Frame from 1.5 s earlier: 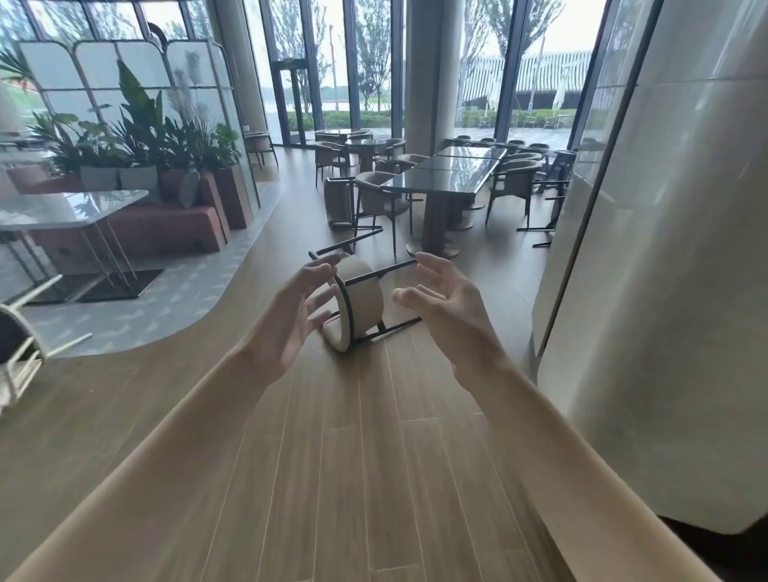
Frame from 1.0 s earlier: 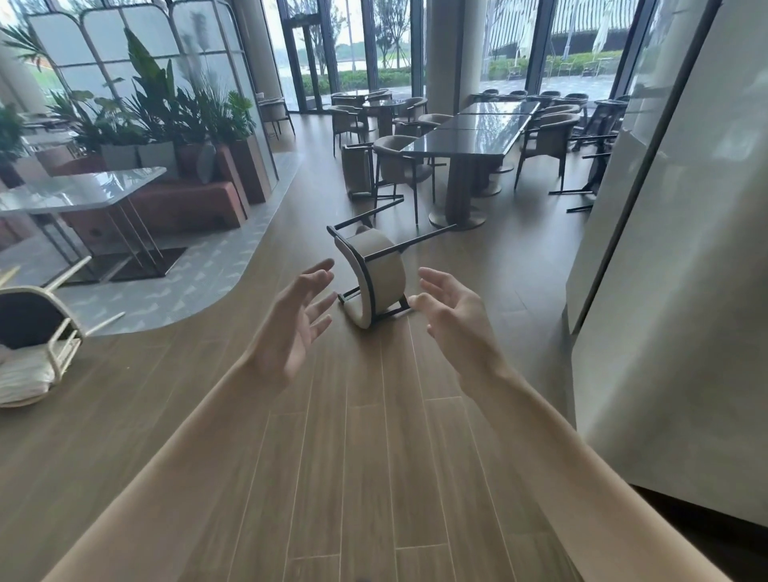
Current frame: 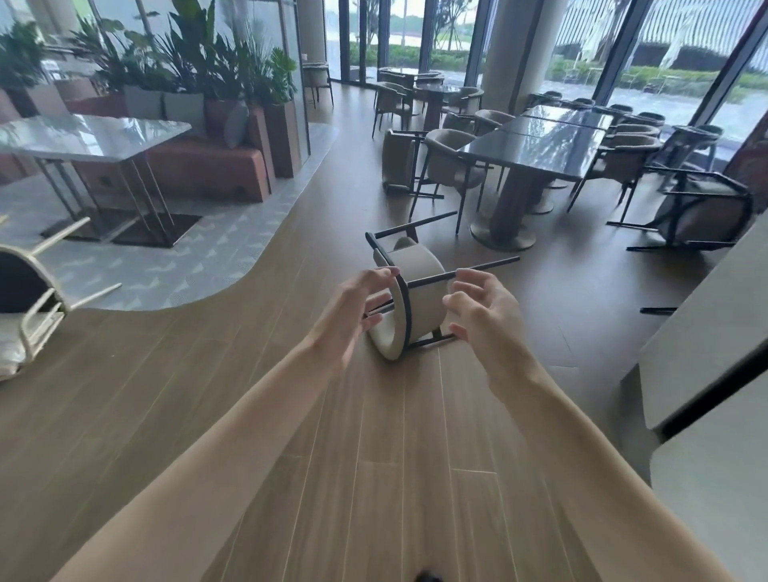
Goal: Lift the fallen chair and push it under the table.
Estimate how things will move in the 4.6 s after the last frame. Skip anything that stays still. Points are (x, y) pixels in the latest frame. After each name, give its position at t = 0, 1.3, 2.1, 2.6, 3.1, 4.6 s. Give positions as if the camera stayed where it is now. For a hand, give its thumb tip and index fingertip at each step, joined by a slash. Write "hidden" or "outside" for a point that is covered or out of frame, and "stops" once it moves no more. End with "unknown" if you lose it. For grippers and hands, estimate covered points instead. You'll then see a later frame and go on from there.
left hand: (395, 270)/(412, 265) (426, 160)/(431, 166) (407, 176)/(410, 176) (406, 199)/(411, 196) (394, 231)/(398, 227) (395, 259)/(398, 271)
right hand: (448, 290)/(451, 267) (430, 181)/(429, 179) (412, 193)/(414, 197) (405, 212)/(407, 216) (396, 266)/(401, 265) (394, 284)/(399, 278)

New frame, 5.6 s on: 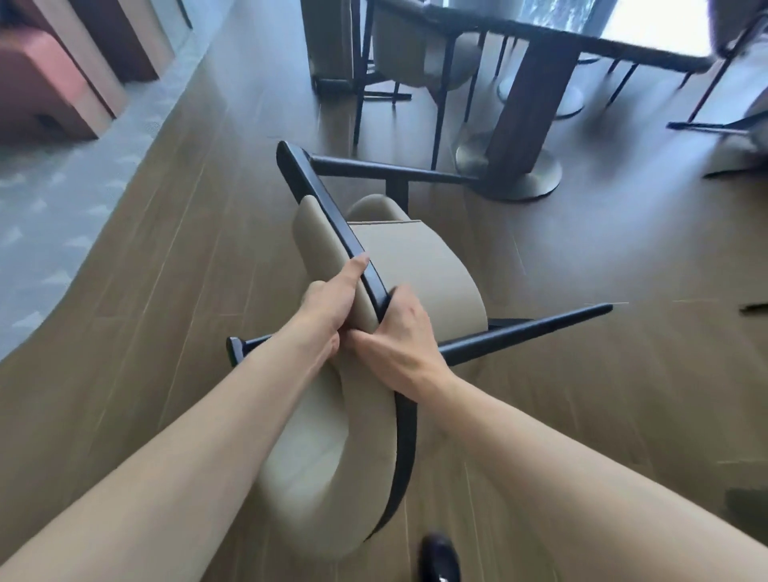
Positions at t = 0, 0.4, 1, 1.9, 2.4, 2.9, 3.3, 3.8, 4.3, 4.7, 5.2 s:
beige armchair with black frame: (384, 348) (466, 268) (545, 190) (557, 191) (575, 184) (612, 183) (639, 169) (623, 165) (574, 118) (549, 88) (535, 68)

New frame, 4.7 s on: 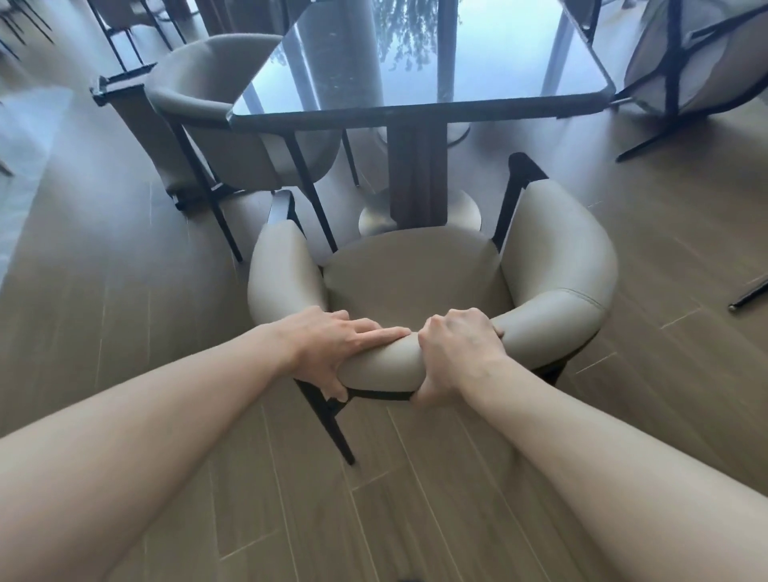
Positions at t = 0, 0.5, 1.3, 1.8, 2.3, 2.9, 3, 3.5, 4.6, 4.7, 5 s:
beige armchair with black frame: (420, 300) (419, 269) (422, 232) (425, 215) (426, 209) stops
left hand: (352, 394)/(409, 321) (365, 333)/(393, 271) (359, 271)/(390, 224) (364, 246)/(395, 202) (370, 238)/(398, 197) (387, 204)/(384, 182) (362, 177)/(361, 158) outside outside outside outside
right hand: (424, 389)/(441, 357) (435, 339)/(430, 281) (427, 278)/(425, 235) (430, 255)/(433, 211) (434, 247)/(435, 203) (412, 198)/(420, 177) (389, 181)/(397, 158) outside outside outside outside

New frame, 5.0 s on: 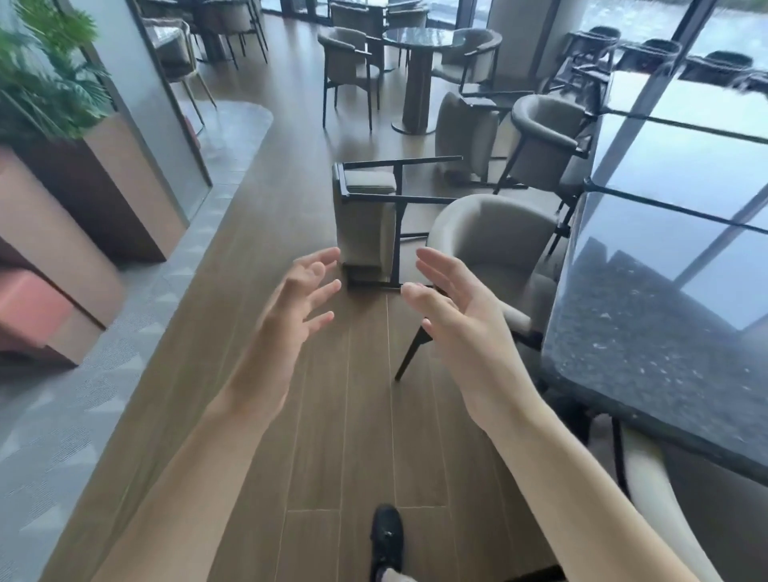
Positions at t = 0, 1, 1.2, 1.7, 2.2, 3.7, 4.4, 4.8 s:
left hand: (315, 270)/(345, 246) (232, 72)/(255, 75) (236, 66)/(256, 67) (255, 53)/(268, 52) (272, 39)/(282, 40) (340, 51)/(344, 50) (347, 94)/(350, 91) (340, 133)/(348, 135)
right hand: (405, 283)/(415, 240) (270, 88)/(278, 75) (271, 85)/(281, 72) (280, 72)/(287, 63) (291, 54)/(296, 49) (343, 56)/(348, 52) (345, 90)/(351, 90) (344, 130)/(352, 131)

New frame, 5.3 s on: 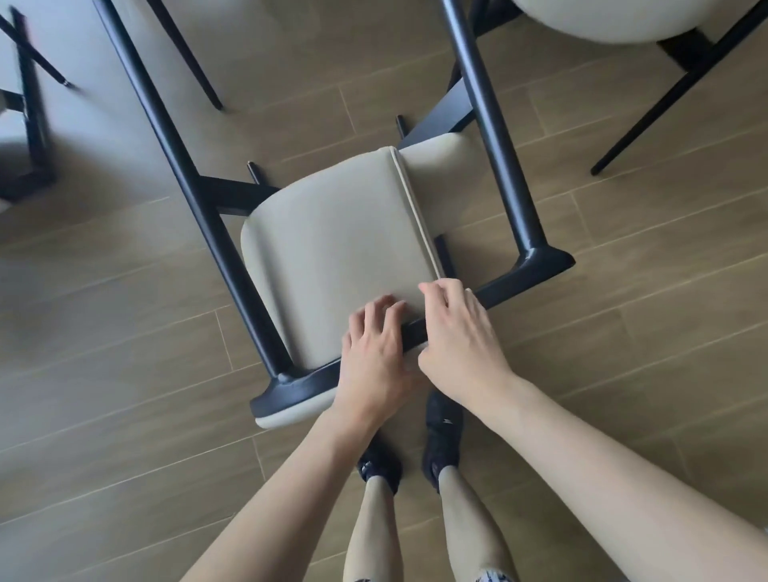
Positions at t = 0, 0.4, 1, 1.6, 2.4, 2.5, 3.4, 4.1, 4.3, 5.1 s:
beige armchair with black frame: (348, 258) (348, 259) (349, 253) (355, 325) (374, 206) (369, 181) (315, 106) (295, 134) (296, 123) (278, 97)
left hand: (424, 360)/(405, 307) (393, 368)/(396, 326) (385, 350)/(393, 319) (312, 380)/(337, 248) outside outside outside outside outside (68, 65)/(83, 81)
right hand: (437, 344)/(422, 291) (458, 352)/(432, 310) (456, 343)/(430, 310) (468, 346)/(392, 227) outside outside outside/(104, 47) outside/(95, 116) outside/(90, 99) (35, 76)/(119, 129)

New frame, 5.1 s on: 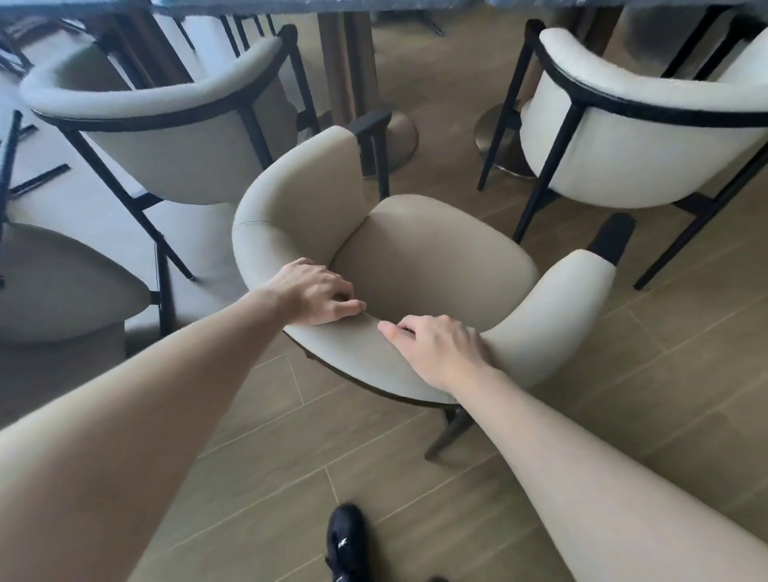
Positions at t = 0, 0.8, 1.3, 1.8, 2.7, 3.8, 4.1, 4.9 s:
beige armchair with black frame: (420, 282) (381, 285) (359, 292) (386, 233) (394, 123) (413, 71) (408, 74) (390, 63)
left hand: (367, 304)/(352, 307) (286, 346)/(308, 285) (314, 369)/(300, 306) (353, 312)/(359, 238) (385, 180)/(397, 134) (401, 121)/(407, 92) (404, 123)/(398, 102) (378, 116)/(378, 82)
right hand: (381, 321)/(400, 340) (359, 405)/(395, 329) (414, 396)/(412, 316) (471, 308)/(453, 249) (482, 174)/(469, 140) (453, 129)/(471, 94) (453, 130)/(468, 96) (432, 106)/(435, 89)

